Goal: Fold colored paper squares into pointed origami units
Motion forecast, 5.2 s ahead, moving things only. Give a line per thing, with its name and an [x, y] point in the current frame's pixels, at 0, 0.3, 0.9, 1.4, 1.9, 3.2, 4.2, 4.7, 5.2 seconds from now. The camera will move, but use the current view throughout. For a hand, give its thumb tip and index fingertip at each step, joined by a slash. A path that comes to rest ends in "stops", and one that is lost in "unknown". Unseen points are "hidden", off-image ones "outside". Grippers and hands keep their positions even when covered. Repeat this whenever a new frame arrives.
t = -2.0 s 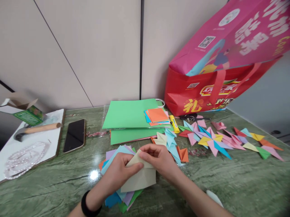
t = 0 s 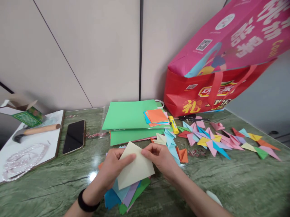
pale yellow origami paper: [135, 166] [135, 167] [140, 180] [139, 174] [135, 165] [134, 165] [138, 152] [139, 143] [140, 140]
left hand: [138, 155]/[135, 163] [138, 155]/[135, 163] [145, 168]/[139, 178] [142, 161]/[137, 172] [137, 153]/[136, 159] [134, 150]/[137, 153] [132, 148]/[126, 134] [135, 155]/[137, 149] [134, 154]/[135, 149]
right hand: [141, 150]/[145, 155] [141, 151]/[145, 155] [138, 152]/[143, 160] [140, 152]/[142, 158] [141, 148]/[143, 153] [139, 154]/[140, 152] [145, 150]/[146, 150] [146, 153]/[143, 154] [140, 155]/[142, 153]

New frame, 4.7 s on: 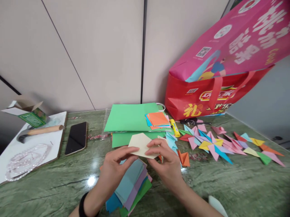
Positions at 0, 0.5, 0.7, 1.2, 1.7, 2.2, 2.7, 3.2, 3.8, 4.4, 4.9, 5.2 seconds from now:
pale yellow origami paper: [142, 145] [143, 142] [144, 140] [145, 140] [147, 139] [147, 140] stops
left hand: [138, 157]/[140, 150] [137, 156]/[138, 151] [136, 154]/[138, 152] [137, 154]/[140, 149] [133, 152]/[135, 150] [137, 154]/[138, 151] [136, 152]/[136, 151] [135, 152]/[134, 152] [135, 154]/[134, 152] stops
right hand: [148, 155]/[146, 156] [143, 157]/[145, 155] [142, 156]/[145, 156] [144, 152]/[148, 153] stops

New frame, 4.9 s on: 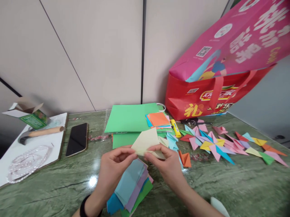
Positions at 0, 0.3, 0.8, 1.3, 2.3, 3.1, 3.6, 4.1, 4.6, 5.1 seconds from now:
left hand: [138, 155]/[135, 152] [137, 155]/[135, 151] [137, 155]/[135, 150] [138, 155]/[136, 151] [139, 157]/[136, 153] [139, 156]/[135, 154] [138, 155]/[139, 146] stops

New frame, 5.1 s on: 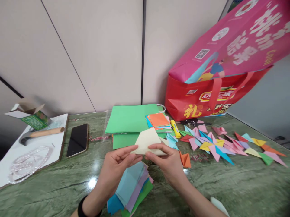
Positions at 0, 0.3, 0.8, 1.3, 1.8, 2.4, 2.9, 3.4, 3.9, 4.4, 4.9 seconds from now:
pale yellow origami paper: [148, 142] [148, 142] [143, 146] [143, 146] [145, 148] [139, 144] [142, 154] [145, 167] [140, 169] [139, 169] [138, 174]
left hand: [138, 155]/[139, 147] [137, 154]/[139, 147] [143, 162]/[143, 150] [142, 158]/[142, 155] [144, 159]/[144, 157] [137, 154]/[136, 153] [139, 160]/[137, 160] [139, 155]/[140, 159] [139, 155]/[140, 161] [140, 155]/[143, 160] [139, 155]/[139, 166]
right hand: [146, 153]/[148, 149] [146, 154]/[148, 150] [144, 158]/[145, 154] [145, 158]/[146, 143] [142, 160]/[150, 140] [148, 153]/[146, 141] [157, 139]/[156, 134] [147, 154]/[146, 151] [143, 158]/[141, 159] [147, 157]/[140, 150] [143, 165]/[136, 148]

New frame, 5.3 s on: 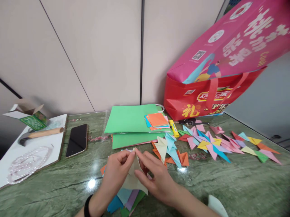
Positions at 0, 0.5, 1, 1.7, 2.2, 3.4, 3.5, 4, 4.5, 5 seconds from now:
pale yellow origami paper: [135, 175] [133, 176] [138, 183] [140, 183] [142, 187] [140, 175] stops
left hand: [137, 153]/[137, 165] [139, 153]/[140, 165] [147, 163]/[142, 175] [147, 165]/[141, 176] [150, 167]/[144, 178] [144, 161]/[141, 175] [145, 161]/[141, 175] [146, 160]/[142, 174] stops
right hand: [138, 171]/[133, 149] [137, 174]/[133, 149] [140, 158]/[138, 159] [142, 155]/[144, 163] [141, 156]/[146, 164] [142, 164]/[143, 158] [142, 166]/[143, 158] [141, 172]/[140, 158] stops

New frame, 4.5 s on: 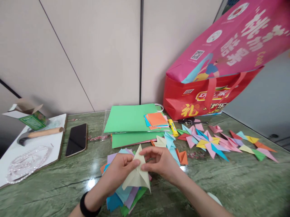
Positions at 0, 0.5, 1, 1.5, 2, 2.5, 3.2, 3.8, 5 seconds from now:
pale yellow origami paper: [137, 172] [138, 173] [138, 173] [138, 173] [141, 174] [141, 175] [144, 180] [146, 183] [139, 168]
left hand: [145, 161]/[142, 173] [145, 161]/[143, 172] [144, 161]/[139, 172] [143, 163]/[137, 172] [145, 163]/[139, 173] [145, 163]/[139, 174] [152, 167]/[144, 180] [152, 169]/[143, 181] [142, 157]/[133, 168]
right hand: [140, 171]/[139, 156] [139, 171]/[141, 157] [139, 170]/[146, 159] [139, 170]/[145, 156] [142, 159]/[145, 160] [141, 157]/[145, 160] [147, 148]/[149, 157] [143, 150]/[149, 159] [141, 154]/[145, 161]

